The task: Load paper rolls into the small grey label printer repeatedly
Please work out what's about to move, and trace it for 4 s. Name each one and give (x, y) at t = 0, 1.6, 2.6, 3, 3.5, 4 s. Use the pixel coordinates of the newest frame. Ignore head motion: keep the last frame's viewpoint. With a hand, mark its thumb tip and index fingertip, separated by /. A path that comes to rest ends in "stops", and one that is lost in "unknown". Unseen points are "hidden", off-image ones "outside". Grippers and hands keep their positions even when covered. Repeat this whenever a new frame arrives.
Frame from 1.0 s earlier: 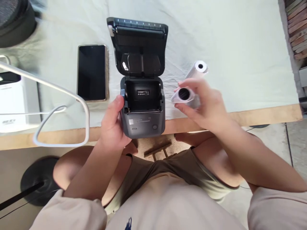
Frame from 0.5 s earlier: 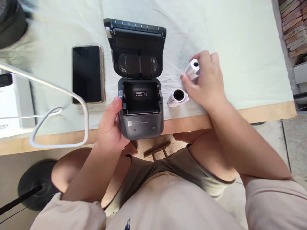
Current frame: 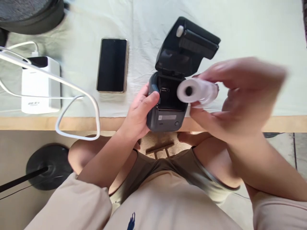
small grey label printer: (169, 97) (169, 100) (167, 103) (169, 106) (175, 104) (172, 100)
white paper roll with narrow core: hidden (172, 108) (170, 120) (167, 123) (176, 107) (266, 62)
left hand: (159, 86)/(165, 86) (172, 115)/(157, 75) (150, 80)/(162, 88) (150, 84)/(157, 90) (165, 90)/(168, 89) (160, 82)/(166, 87)

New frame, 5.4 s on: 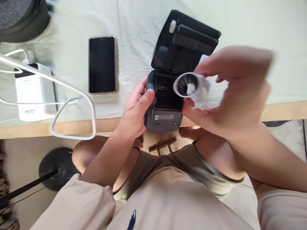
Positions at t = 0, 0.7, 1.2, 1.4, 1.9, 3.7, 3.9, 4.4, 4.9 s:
small grey label printer: (166, 96) (166, 96) (165, 102) (159, 104) (164, 101) (154, 93) (156, 94) (156, 94) (161, 93)
white paper roll with narrow core: (203, 62) (203, 62) (203, 62) (203, 62) (203, 62) (203, 62) (203, 62) (225, 49) (196, 68)
white paper roll with wide black core: hidden (166, 104) (165, 120) (157, 125) (165, 121) (189, 91) (191, 96) stops
left hand: (154, 83)/(162, 79) (167, 108)/(156, 80) (161, 109)/(150, 72) (154, 97)/(157, 83) (139, 78)/(157, 83) (136, 77)/(148, 82) (132, 78)/(150, 82) (137, 81)/(151, 81) (148, 85)/(153, 77)

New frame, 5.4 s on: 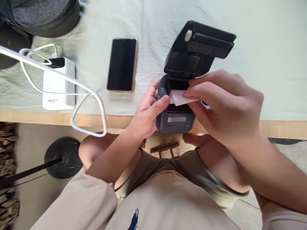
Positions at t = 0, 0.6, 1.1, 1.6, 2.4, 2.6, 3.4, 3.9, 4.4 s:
small grey label printer: (177, 98) (179, 97) (176, 107) (179, 102) (182, 102) (180, 99) (173, 92) (177, 92) (176, 92)
white paper roll with narrow core: (182, 96) (179, 106) (173, 129) (181, 121) (181, 116) (181, 102) (215, 89) (238, 80) (238, 80)
left hand: (170, 91)/(168, 80) (180, 110)/(166, 76) (171, 94)/(174, 82) (162, 85)/(171, 94) (160, 82)/(171, 86) (171, 88)/(177, 85) (155, 86)/(166, 85) (161, 83)/(171, 83) (158, 87)/(169, 77)
right hand: (190, 94)/(188, 103) (217, 86)/(239, 9) (181, 110)/(168, 95) (188, 107)/(179, 90) (173, 117)/(173, 86) (162, 119)/(158, 91) unknown

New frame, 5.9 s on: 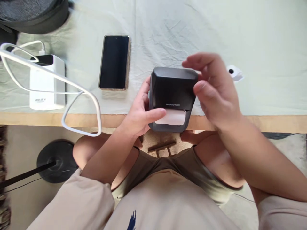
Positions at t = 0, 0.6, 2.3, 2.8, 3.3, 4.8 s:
small grey label printer: (172, 99) (171, 97) (171, 89) (173, 90) (175, 91) hidden
white paper roll with narrow core: (233, 73) (233, 73) (233, 73) (233, 73) (269, 53) hidden
white paper roll with wide black core: (172, 117) (170, 114) (280, 54) (205, 91) stops
left hand: (171, 106)/(163, 77) (153, 75)/(165, 82) (154, 82)/(163, 82) (161, 79)/(167, 76) (165, 80)/(171, 81) unknown
right hand: (193, 89)/(183, 64) (188, 89)/(183, 66) (240, 75)/(249, 60) (223, 88)/(239, 59) (230, 78)/(272, 32) (196, 115)/(189, 85)

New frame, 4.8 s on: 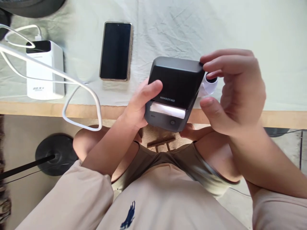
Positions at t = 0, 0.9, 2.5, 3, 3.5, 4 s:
small grey label printer: hidden (178, 89) (179, 84) (182, 83) (181, 82) (177, 80)
white paper roll with narrow core: hidden (180, 105) (297, 49) (243, 66) (252, 65) hidden
white paper roll with wide black core: (209, 82) (209, 82) (209, 82) (209, 82) (209, 80) (258, 34)
right hand: (201, 104)/(196, 70) (190, 99)/(189, 67) (282, 59)/(273, 28) (229, 77)/(249, 48) (192, 82)/(196, 73) (237, 64)/(288, 2)

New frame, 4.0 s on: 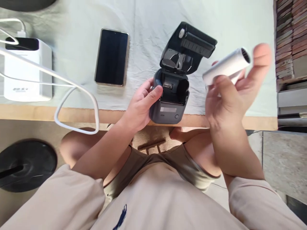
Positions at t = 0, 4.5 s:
small grey label printer: (171, 91) (175, 99)
white paper roll with wide black core: (226, 68) (173, 113)
right hand: (215, 83)/(242, 49) (177, 101)/(184, 77)

